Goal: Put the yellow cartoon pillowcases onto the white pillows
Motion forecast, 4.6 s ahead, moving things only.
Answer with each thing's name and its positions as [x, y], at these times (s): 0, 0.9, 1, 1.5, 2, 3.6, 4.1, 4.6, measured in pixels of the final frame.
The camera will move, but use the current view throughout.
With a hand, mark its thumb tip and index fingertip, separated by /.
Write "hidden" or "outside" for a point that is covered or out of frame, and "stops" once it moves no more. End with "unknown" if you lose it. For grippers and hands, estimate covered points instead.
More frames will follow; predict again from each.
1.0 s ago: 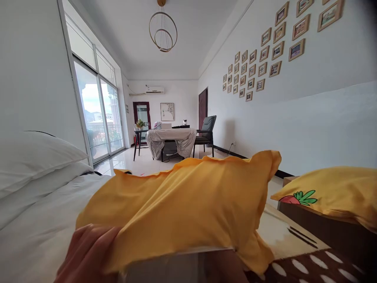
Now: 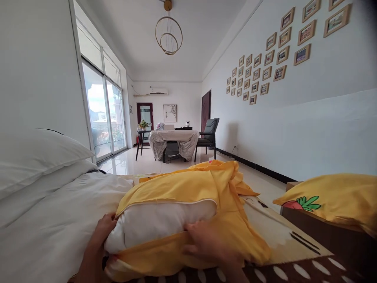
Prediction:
yellow cartoon pillowcase: [180, 216] [182, 221] [181, 222] [182, 223] [174, 227] outside [199, 271] [191, 227]
white pillow: [160, 222] [173, 225] [173, 227] [176, 210] [169, 210] [199, 257] outside hidden
left hand: [120, 217]/[117, 222] [121, 211]/[117, 218] [116, 213]/[111, 220] [134, 227]/[135, 217] [134, 229]/[119, 233] [126, 210]/[120, 216] unknown
right hand: [182, 250]/[187, 240] outside/[128, 270] outside/[125, 269] [157, 241]/[172, 249] [203, 231]/[205, 225] [266, 194]/[266, 206] [260, 194]/[264, 203] unknown

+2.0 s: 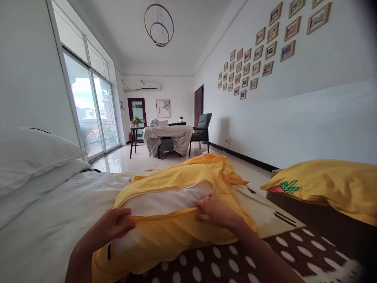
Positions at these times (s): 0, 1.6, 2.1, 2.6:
yellow cartoon pillowcase: [174, 216] outside [198, 251] [190, 214]
white pillow: [168, 201] [198, 238] [192, 270] hidden
left hand: [137, 221]/[122, 226] [129, 203]/[123, 210] unknown
right hand: [200, 217]/[202, 212] [254, 181]/[255, 191] [249, 181]/[253, 189] unknown

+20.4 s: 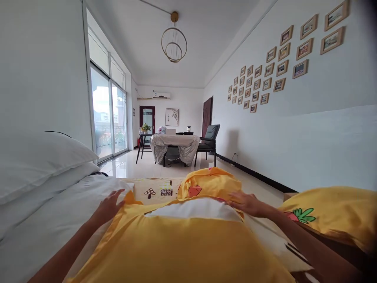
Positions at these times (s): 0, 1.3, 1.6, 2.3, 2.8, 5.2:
yellow cartoon pillowcase: [180, 240] [180, 248] [189, 255] [187, 246] [195, 233] [179, 223]
white pillow: [191, 210] [182, 207] [188, 234] [184, 237] [203, 213] hidden
right hand: [230, 203]/[228, 196] [234, 207]/[246, 220] [231, 240]/[244, 255] [236, 206]/[232, 207] [235, 198]/[233, 198] [236, 209]/[232, 208]

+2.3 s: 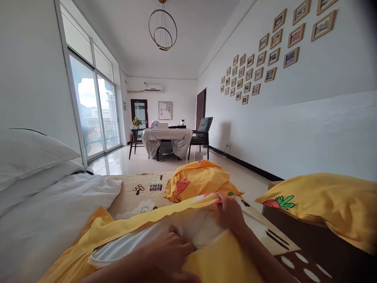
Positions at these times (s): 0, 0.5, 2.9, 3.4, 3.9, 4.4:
yellow cartoon pillowcase: [165, 244] [169, 233] [161, 220] [159, 215] [161, 214] [162, 215]
white pillow: [162, 236] [180, 211] hidden hidden [205, 231] [208, 232]
left hand: outside/[192, 264] [173, 226]/[164, 231] unknown
right hand: [219, 200]/[215, 200] [213, 193]/[211, 193] [218, 202]/[215, 201] [212, 201]/[210, 193] [221, 201]/[219, 198] [216, 205]/[214, 201]

